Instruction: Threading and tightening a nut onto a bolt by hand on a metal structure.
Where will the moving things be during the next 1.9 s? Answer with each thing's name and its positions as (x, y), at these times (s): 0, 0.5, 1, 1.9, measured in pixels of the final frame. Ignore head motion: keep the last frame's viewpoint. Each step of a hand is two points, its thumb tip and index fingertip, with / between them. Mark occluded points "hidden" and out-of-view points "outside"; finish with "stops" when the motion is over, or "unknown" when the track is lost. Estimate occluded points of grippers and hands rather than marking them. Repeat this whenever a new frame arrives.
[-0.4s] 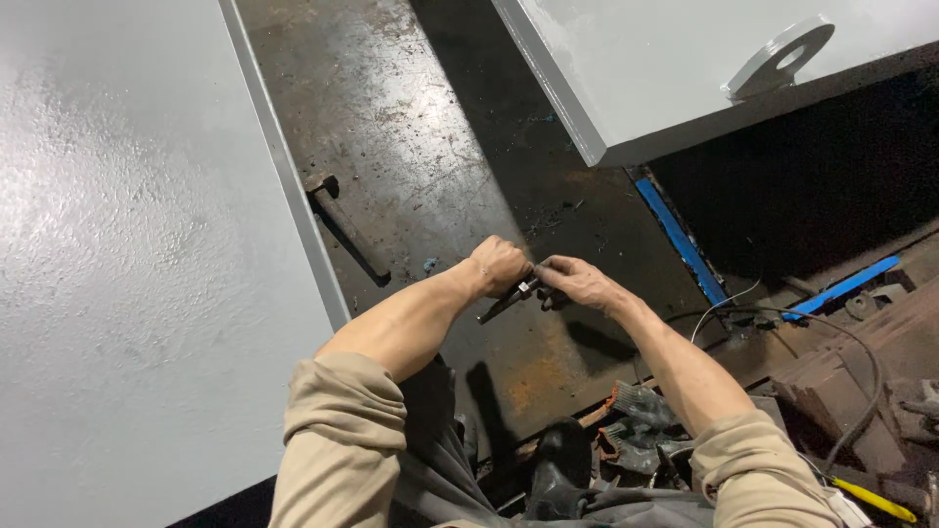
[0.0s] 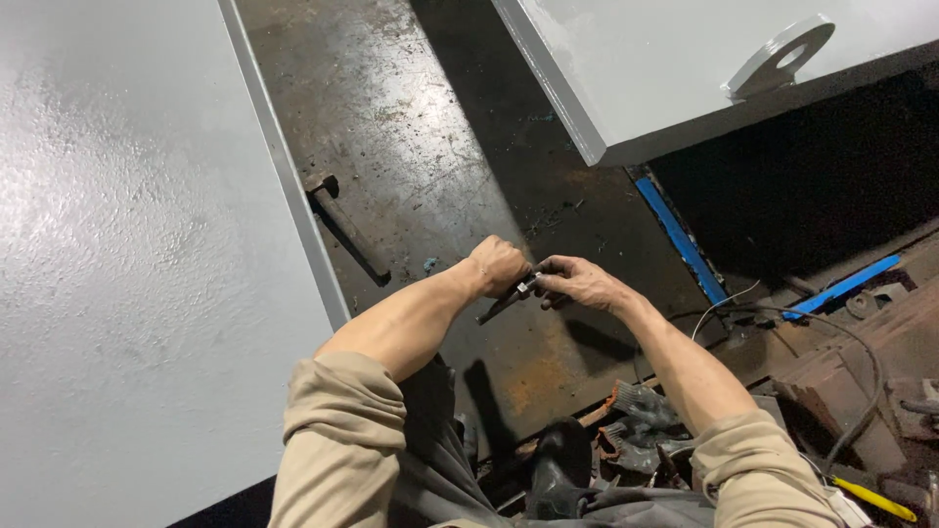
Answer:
right hand: (538, 276)/(535, 280) (535, 273)/(535, 289) (542, 265)/(548, 266) (537, 271)/(534, 282)

